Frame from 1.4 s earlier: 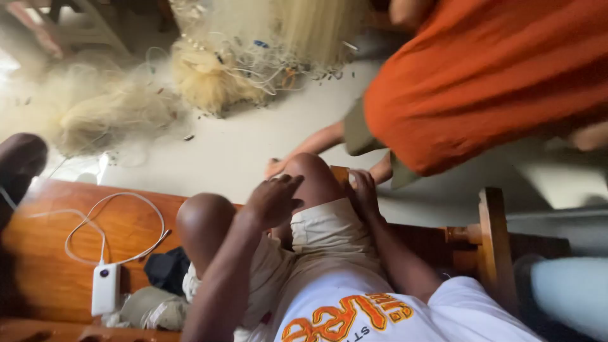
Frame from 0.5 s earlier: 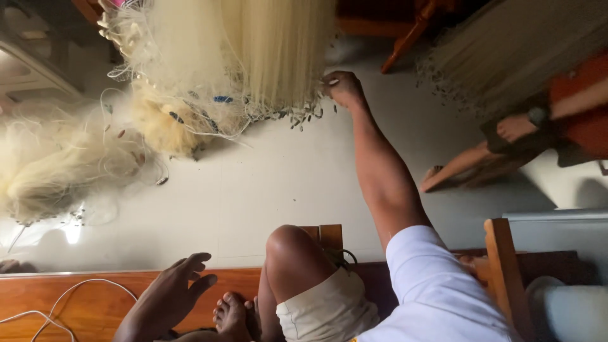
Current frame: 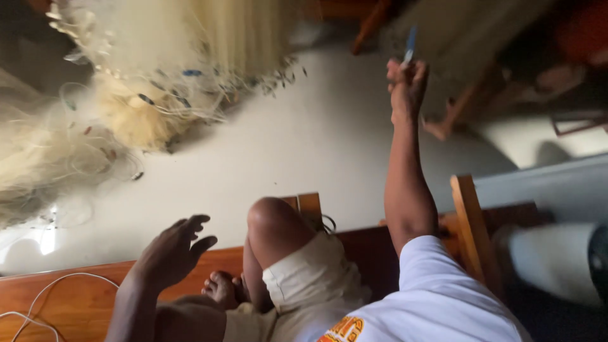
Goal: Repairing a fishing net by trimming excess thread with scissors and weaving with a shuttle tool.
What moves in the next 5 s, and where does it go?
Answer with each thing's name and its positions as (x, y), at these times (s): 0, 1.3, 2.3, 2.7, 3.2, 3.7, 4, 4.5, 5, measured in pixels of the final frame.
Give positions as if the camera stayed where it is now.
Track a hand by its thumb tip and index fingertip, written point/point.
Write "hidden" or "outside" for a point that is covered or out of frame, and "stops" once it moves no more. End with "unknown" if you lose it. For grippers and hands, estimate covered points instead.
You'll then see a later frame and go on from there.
blue netting shuttle: (409, 48) (459, 60) (463, 114) (442, 110) (348, 101) (335, 122) (270, 119) (239, 127) (218, 110)
pale fishing net with weighted edge: (252, 46) (259, 57) (316, 37) (305, 40) (233, 24) (232, 33) (226, 41) stops
left hand: (213, 240)/(208, 220) (275, 127)/(272, 139) (298, 77)/(317, 62) (251, 71)/(283, 69) (193, 60)/(206, 68) (198, 72)/(209, 81) (236, 104)/(217, 100) (252, 126)/(224, 106) (202, 88)/(232, 88)
right hand: (403, 61)/(405, 66) (435, 76)/(443, 60) (448, 122)/(438, 120) (432, 119)/(423, 121) (357, 114)/(354, 116) (388, 138)/(391, 118) (306, 139)/(294, 126) (268, 138)/(249, 134) (246, 123)/(251, 96)

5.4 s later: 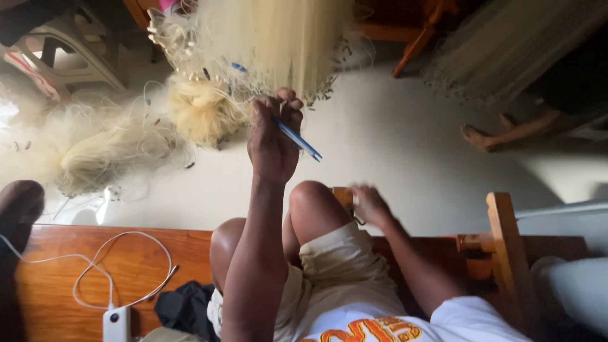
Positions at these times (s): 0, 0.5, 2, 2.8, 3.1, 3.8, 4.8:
blue netting shuttle: (295, 138) (299, 130) (282, 138) (291, 136) (296, 137) (298, 138) (333, 167)
green-handled scissors: (357, 211) (351, 207) (349, 113) (359, 112) (362, 114) (366, 117) hidden
pale fishing net with weighted edge: (290, 57) (284, 54) (268, 77) (275, 77) (280, 76) (284, 79) (310, 87)
left hand: (254, 105)/(274, 113) (261, 98)/(283, 108) (243, 114)/(264, 122) (255, 114)/(278, 120) (259, 114)/(281, 122) (262, 114)/(286, 121) (313, 142)/(330, 135)
right hand: (349, 203)/(346, 192) (350, 215)/(349, 206) (388, 131)/(362, 98) (400, 127)/(374, 98) (400, 133)/(377, 100) (408, 140)/(381, 104) (344, 207)/(347, 205)

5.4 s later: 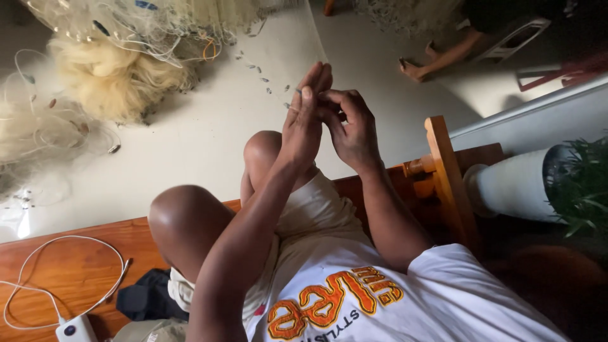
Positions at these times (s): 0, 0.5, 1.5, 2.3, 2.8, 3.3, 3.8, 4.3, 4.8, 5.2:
blue netting shuttle: (321, 102) (441, 101) (384, 114) (420, 105) (439, 120) (461, 137) (421, 118) (470, 112) (411, 127) (325, 129)
pale fishing net with weighted edge: (280, 38) (295, 53) (339, 78) (360, 73) (323, 79) (384, 64) (347, 58) (382, 47) (342, 69) (244, 72)
left hand: (307, 90)/(316, 64) (316, 114)/(318, 93) (286, 111)/(294, 100) (328, 143)/(327, 129) (351, 144)/(355, 132) (329, 97)/(339, 90) (346, 159)/(343, 156) (377, 118)/(372, 118) (283, 141)/(286, 141) (208, 149)/(212, 138)
right hand: (322, 107)/(322, 91) (445, 96)/(447, 94) (378, 100)/(359, 87) (414, 89)/(399, 77) (369, 118)/(347, 119) (460, 118)/(452, 93) (420, 98)/(409, 85) (493, 87)/(480, 71) (406, 106)/(394, 97) (311, 132)/(311, 139)

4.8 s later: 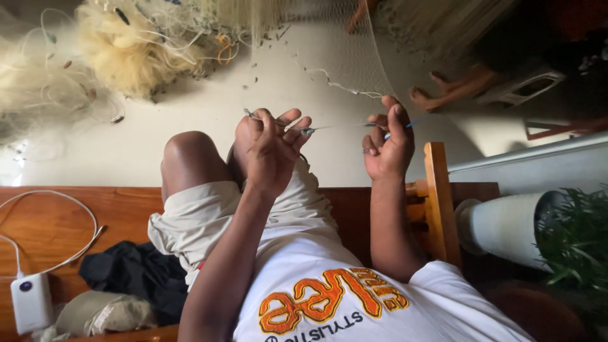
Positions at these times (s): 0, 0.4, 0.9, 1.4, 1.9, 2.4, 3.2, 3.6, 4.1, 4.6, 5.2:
blue netting shuttle: (399, 130) (318, 124) (319, 129) (321, 133) (323, 139) (274, 120) (302, 154) (303, 150) (299, 164) (292, 158) (295, 154)
green-handled scissors: hidden hidden hidden hidden (309, 121) (260, 98) (298, 129) (293, 122) (279, 153) (266, 146) (268, 141)
pale fishing net with weighted edge: (337, 57) (238, 40) (165, 20) (147, 12) (184, 34) (205, 44) (235, 73) (204, 62) (176, 60) (185, 60) (209, 75)
left hand: (266, 118)/(270, 120) (188, 110)/(196, 101) (56, 97)/(46, 66) (27, 93)/(26, 93) (108, 116)/(125, 118) (170, 132)/(182, 133) (207, 143)/(215, 142) (185, 147)/(198, 148) (114, 125)/(127, 124) (141, 137)/(154, 137) (197, 156)/(209, 159)
right hand: (397, 107)/(387, 98) (303, 125)/(302, 132) (289, 151)/(295, 159) (298, 157)/(297, 153) (294, 143)/(307, 117) (241, 112)/(244, 101) (263, 148)/(278, 130) (269, 146)/(282, 120) (275, 165)/(278, 130) (266, 156)/(266, 126) (267, 151)/(268, 120)

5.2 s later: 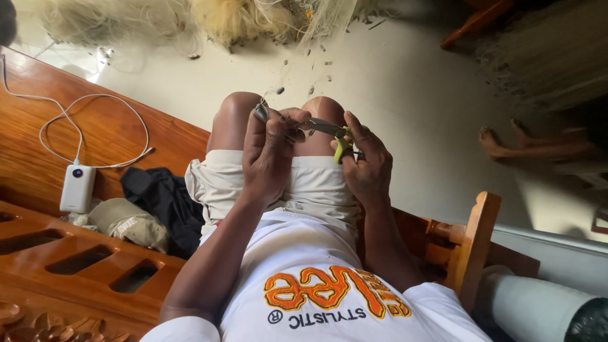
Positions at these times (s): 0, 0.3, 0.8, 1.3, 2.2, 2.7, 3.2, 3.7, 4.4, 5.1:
blue netting shuttle: (359, 155) (362, 155) (368, 153) (351, 196) (347, 197) (347, 202) (346, 208) (416, 162) (457, 125) (467, 137)
green-handled scissors: (340, 133) (342, 132) (349, 131) (329, 181) (334, 174) (332, 175) (332, 175) (336, 183) stops
pale fishing net with weighted edge: (313, 48) (315, 49) (319, 48) (299, 30) (293, 9) (332, 17) (328, 12) (372, 18) (340, 47) (340, 62)
left hand: (270, 123)/(279, 130) (272, 126)/(283, 133) (282, 126)/(290, 132) (252, 86)/(261, 90) (171, 39)/(174, 36) (279, 100)/(278, 105) (289, 104)/(288, 114) (358, 164)/(351, 125) (339, 146)/(309, 127) (341, 156)/(322, 149)
right hand: (332, 141)/(347, 112) (334, 140)/(349, 113) (341, 138)/(355, 114) (344, 200)/(343, 176) (335, 198)/(343, 179) (337, 200)/(342, 181) (334, 208)/(338, 189) (415, 168)/(391, 161) (456, 127)/(441, 117) (468, 134)/(454, 130)

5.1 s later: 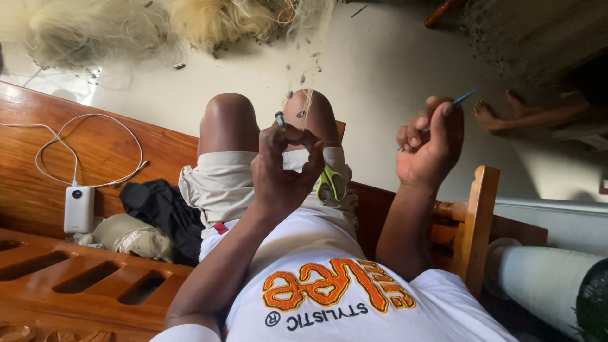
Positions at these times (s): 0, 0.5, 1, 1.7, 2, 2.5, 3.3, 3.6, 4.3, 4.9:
blue netting shuttle: (447, 109) (379, 130) (343, 143) (379, 100) (353, 107) (352, 115) (340, 117) (342, 121) (343, 128) (345, 128)
pale fishing net with weighted edge: (306, 48) (307, 30) (314, 23) outside (305, 42) (314, 82) (302, 82) stops
left hand: (321, 143)/(300, 138) (326, 140)/(303, 131) (320, 131)/(298, 118) (211, 74)/(214, 81) (274, 111)/(270, 113) (293, 121)/(285, 126) (289, 123)/(279, 128) (293, 121)/(279, 126) (299, 125)/(282, 134) (300, 119)/(282, 125)
right hand: (447, 105)/(433, 104) (353, 144)/(359, 120) (329, 140)/(325, 127) (351, 99)/(350, 94) (327, 103)/(326, 100) (324, 114)/(323, 114) (308, 116)/(306, 115) (309, 116)/(306, 116) (310, 122)/(309, 119) (355, 127)/(326, 108)

